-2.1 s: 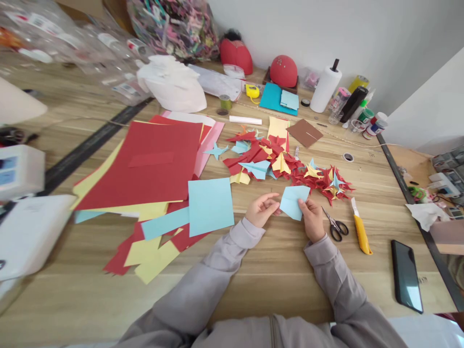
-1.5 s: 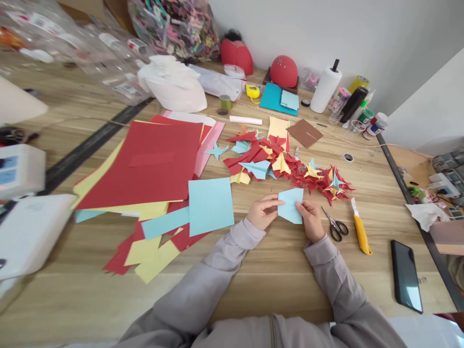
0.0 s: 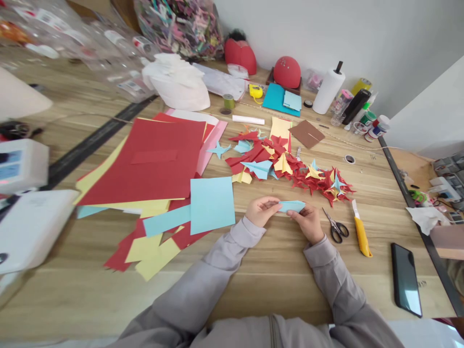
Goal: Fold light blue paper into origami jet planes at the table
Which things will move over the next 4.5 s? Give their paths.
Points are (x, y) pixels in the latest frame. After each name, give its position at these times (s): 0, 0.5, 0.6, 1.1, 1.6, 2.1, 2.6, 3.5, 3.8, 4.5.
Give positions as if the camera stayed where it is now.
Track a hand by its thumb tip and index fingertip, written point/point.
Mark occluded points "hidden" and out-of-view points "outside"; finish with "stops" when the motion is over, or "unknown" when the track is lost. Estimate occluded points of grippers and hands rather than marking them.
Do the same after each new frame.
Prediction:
small folded light blue paper: (291, 206) (291, 206) (291, 207) (291, 208) (291, 214) (290, 218) (290, 211) (291, 208) stops
left hand: (285, 206)/(280, 203) (283, 205)/(280, 204) (283, 205)/(281, 204) (285, 207)/(279, 205) (289, 214)/(282, 211) (291, 217)/(284, 214) (288, 212)/(281, 208) (289, 212)/(284, 206) stops

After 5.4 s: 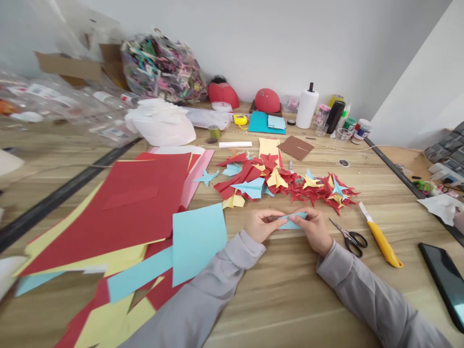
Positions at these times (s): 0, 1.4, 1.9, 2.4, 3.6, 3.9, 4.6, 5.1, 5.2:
small folded light blue paper: (292, 221) (289, 221) (291, 219) (289, 221) (291, 219) (293, 218) (283, 234) (284, 221) (284, 220)
left hand: (290, 222)/(287, 218) (286, 216)/(279, 219) (286, 223)/(290, 213) (290, 219)/(286, 219) (279, 209)/(284, 207) (281, 215)/(285, 206) (280, 220)/(275, 225) (281, 215)/(279, 209) (281, 213)/(279, 206)
right hand: (290, 218)/(292, 218) (292, 216)/(293, 215) (295, 213)/(294, 209) (291, 218)/(290, 217) (300, 207)/(298, 222) (300, 206)/(297, 220) (288, 226)/(284, 217) (293, 215)/(288, 214) (293, 214)/(289, 213)

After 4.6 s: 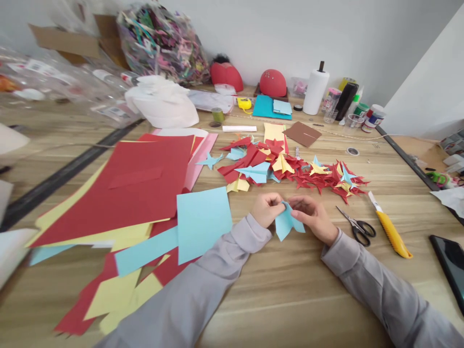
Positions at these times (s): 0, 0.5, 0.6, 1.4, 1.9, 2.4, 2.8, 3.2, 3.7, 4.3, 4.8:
small folded light blue paper: (288, 219) (289, 207) (290, 206) (287, 198) (289, 210) (288, 214) stops
left hand: (286, 205)/(280, 210) (286, 200)/(285, 195) (286, 199)/(285, 192) (291, 198)/(292, 196) (289, 200)/(290, 198) (289, 201)/(289, 199) (288, 200)/(288, 200) (286, 197)/(288, 197) (288, 197)/(288, 198) (291, 199)/(290, 200) (288, 194)/(288, 202)
right hand: (293, 211)/(290, 203) (299, 201)/(294, 200) (300, 200)/(295, 199) (290, 220)/(286, 204) (299, 204)/(298, 200) (296, 208)/(291, 198) (296, 209)/(289, 199) (294, 210)/(285, 205) (293, 208)/(291, 202) (292, 206)/(291, 208) (292, 206)/(294, 211)

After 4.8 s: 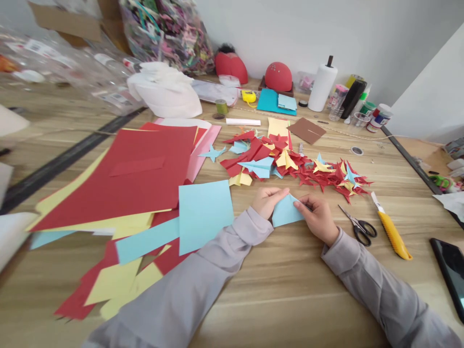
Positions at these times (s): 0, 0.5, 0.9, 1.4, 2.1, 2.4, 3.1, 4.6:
left hand: (291, 190)/(291, 198) (297, 199)/(293, 199) (297, 199)/(293, 200) (298, 202)/(296, 200) (294, 195)/(291, 194) (292, 194)/(289, 193) (294, 196)/(291, 195) (301, 209)/(298, 193)
right hand: (295, 203)/(296, 208) (295, 203)/(295, 208) (295, 203)/(295, 209) (295, 203)/(295, 210) (300, 198)/(305, 207) (306, 194)/(307, 205) (302, 197)/(308, 211) (294, 204)/(297, 207)

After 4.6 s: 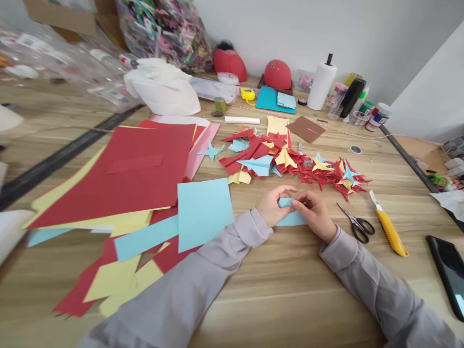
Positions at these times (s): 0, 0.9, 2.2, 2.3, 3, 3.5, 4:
small folded light blue paper: (291, 214) (293, 213) (289, 201) (289, 201) (291, 204) (293, 204) (295, 208)
left hand: (299, 207)/(297, 191) (298, 209)/(296, 191) (296, 198)/(291, 187) (296, 199)/(290, 190) (295, 197)/(292, 190) (294, 195)/(294, 188) (297, 196)/(298, 192)
right hand: (293, 201)/(296, 205) (296, 197)/(299, 205) (292, 201)/(304, 213) (292, 200)/(302, 211) (295, 199)/(298, 203) stops

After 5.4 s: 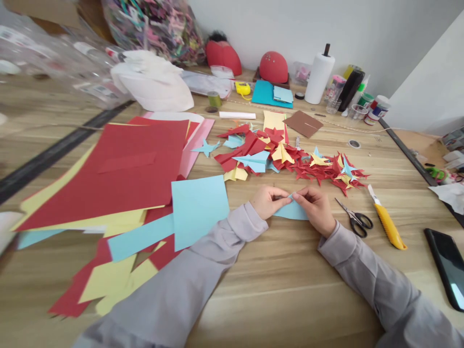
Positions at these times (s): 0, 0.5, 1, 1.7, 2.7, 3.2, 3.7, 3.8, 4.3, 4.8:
left hand: (296, 200)/(293, 203) (295, 202)/(294, 202) (297, 203)/(293, 205) (298, 205)/(290, 209) (298, 204)/(292, 207) (296, 204)/(292, 203) (293, 205)/(290, 207) (292, 205)/(290, 207) (297, 205)/(279, 209) (298, 207)/(272, 207)
right hand: (293, 196)/(295, 200) (291, 197)/(295, 200) (292, 197)/(297, 202) (289, 198)/(295, 201) (289, 193)/(299, 200) (288, 186)/(298, 202) (285, 195)/(299, 206) (285, 196)/(300, 207) (287, 195)/(303, 206) (288, 194)/(305, 206)

